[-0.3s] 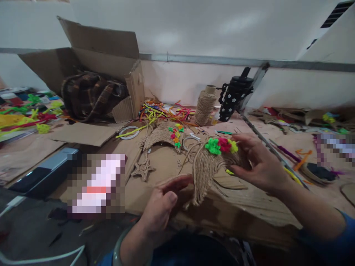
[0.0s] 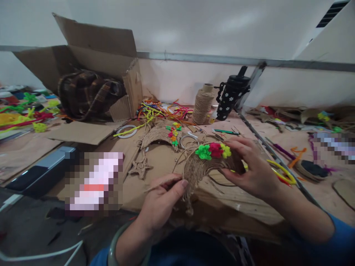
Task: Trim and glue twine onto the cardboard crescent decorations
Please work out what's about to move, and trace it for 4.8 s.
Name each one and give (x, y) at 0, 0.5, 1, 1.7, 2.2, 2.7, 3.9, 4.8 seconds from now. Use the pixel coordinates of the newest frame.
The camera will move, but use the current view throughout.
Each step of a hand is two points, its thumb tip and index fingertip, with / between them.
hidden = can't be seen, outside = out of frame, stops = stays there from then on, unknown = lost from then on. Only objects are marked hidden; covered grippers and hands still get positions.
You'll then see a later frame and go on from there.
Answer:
twine-covered crescent with flowers: (211, 160) (209, 160) (207, 158) (208, 155) (218, 160) (241, 205) (237, 215) (239, 214)
left hand: (186, 181)/(187, 184) (185, 175)/(184, 180) (180, 168)/(182, 168) (186, 172)/(181, 162) (187, 177)/(201, 166) (216, 201)/(221, 199) (211, 189)/(202, 191) (217, 193)/(209, 190)
right hand: (221, 163)/(222, 143) (220, 166)/(220, 146) (218, 165)/(216, 144) (219, 163)/(217, 141) (233, 169)/(226, 145) (264, 185)/(240, 172) (214, 188)/(207, 188) (209, 180)/(202, 178)

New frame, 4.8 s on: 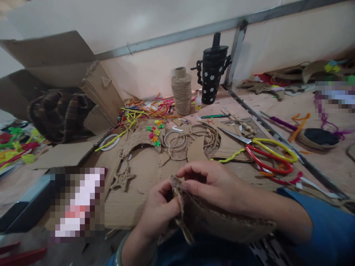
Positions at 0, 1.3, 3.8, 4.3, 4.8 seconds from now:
twine-covered crescent with flowers: (216, 220) (211, 220) (205, 215) (205, 215) (211, 219)
scissors with red and yellow handles: (248, 142) (247, 145) hidden (213, 198) (213, 198)
left hand: (191, 198)/(188, 193) (180, 198)/(181, 195) (168, 192)/(165, 190) (167, 194)/(166, 191) (170, 196)/(168, 191)
right hand: (181, 186)/(175, 184) (239, 148)/(233, 141) unknown

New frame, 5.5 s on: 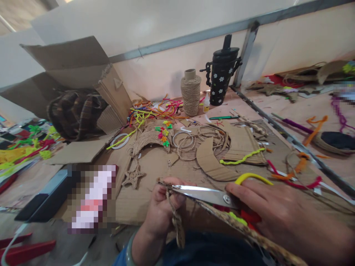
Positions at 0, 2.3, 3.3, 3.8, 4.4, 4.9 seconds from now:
scissors with red and yellow handles: (227, 199) (225, 192) (220, 191) (219, 192) (215, 194) (215, 194)
right hand: (251, 198)/(229, 197) (248, 196)/(229, 194) (247, 195)/(224, 192) (246, 195)/(224, 196) (244, 195)/(221, 198) (235, 191)/(222, 199)

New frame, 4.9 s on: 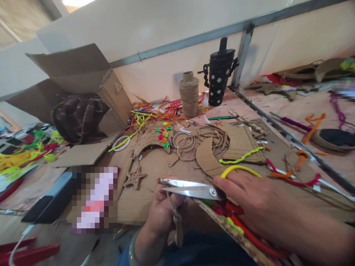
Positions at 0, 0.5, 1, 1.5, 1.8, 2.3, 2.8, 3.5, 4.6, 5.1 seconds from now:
twine-covered crescent with flowers: (222, 222) (221, 223) (221, 223) (221, 224) (222, 223) (223, 226) (223, 231) (225, 231) (224, 219) (189, 175)
scissors with red and yellow handles: (214, 192) (212, 191) (212, 192) (212, 193) (212, 191) (208, 189) (207, 191) (209, 192) (242, 164) (272, 154)
left hand: (183, 189)/(179, 188) (182, 190)/(177, 185) (182, 191)/(179, 187) (182, 190)/(176, 185) (183, 189)/(179, 185) (187, 195)/(191, 188) (186, 195)/(190, 189) (188, 195)/(189, 189) (199, 214)/(202, 208) (181, 213)/(197, 211)
right hand: (233, 189)/(221, 198) (242, 191)/(219, 196) (237, 191)/(219, 198) (237, 190)/(221, 199) (236, 190)/(223, 198) (236, 188)/(214, 191) (233, 190)/(216, 198) (237, 190)/(217, 197) (250, 174)/(238, 159) (258, 170)/(251, 171)

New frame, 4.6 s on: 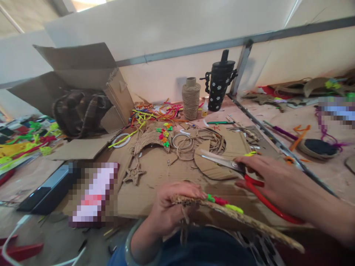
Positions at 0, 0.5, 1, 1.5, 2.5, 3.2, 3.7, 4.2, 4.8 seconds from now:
twine-covered crescent with flowers: (219, 209) (191, 169) (204, 173) (236, 167) (221, 181) (222, 180) (204, 178) (193, 143) (197, 129)
scissors with red and yellow handles: (236, 166) (260, 153) stops
left hand: (197, 206)/(201, 200) (182, 202)/(198, 199) (184, 206)/(201, 208) unknown
right hand: (243, 175)/(233, 161) (250, 171)/(244, 172) unknown

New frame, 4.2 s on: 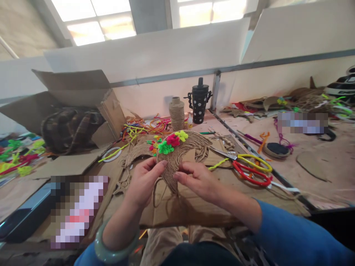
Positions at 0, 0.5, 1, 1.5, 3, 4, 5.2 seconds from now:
twine-covered crescent with flowers: (176, 149) (180, 138) (186, 152) (184, 158) (184, 159) (183, 161) (174, 144)
left hand: (170, 161)/(170, 164) (172, 145)/(172, 149) (176, 158)/(171, 165) (179, 160)/(173, 168) (179, 160)/(177, 168) (183, 163)/(181, 163) (186, 153)/(185, 155)
right hand: (173, 175)/(182, 183) (200, 132)/(197, 144) (199, 154)/(204, 156) (195, 160)/(195, 160) (197, 158)/(198, 159) (196, 162)/(194, 160) (188, 152)/(191, 158)

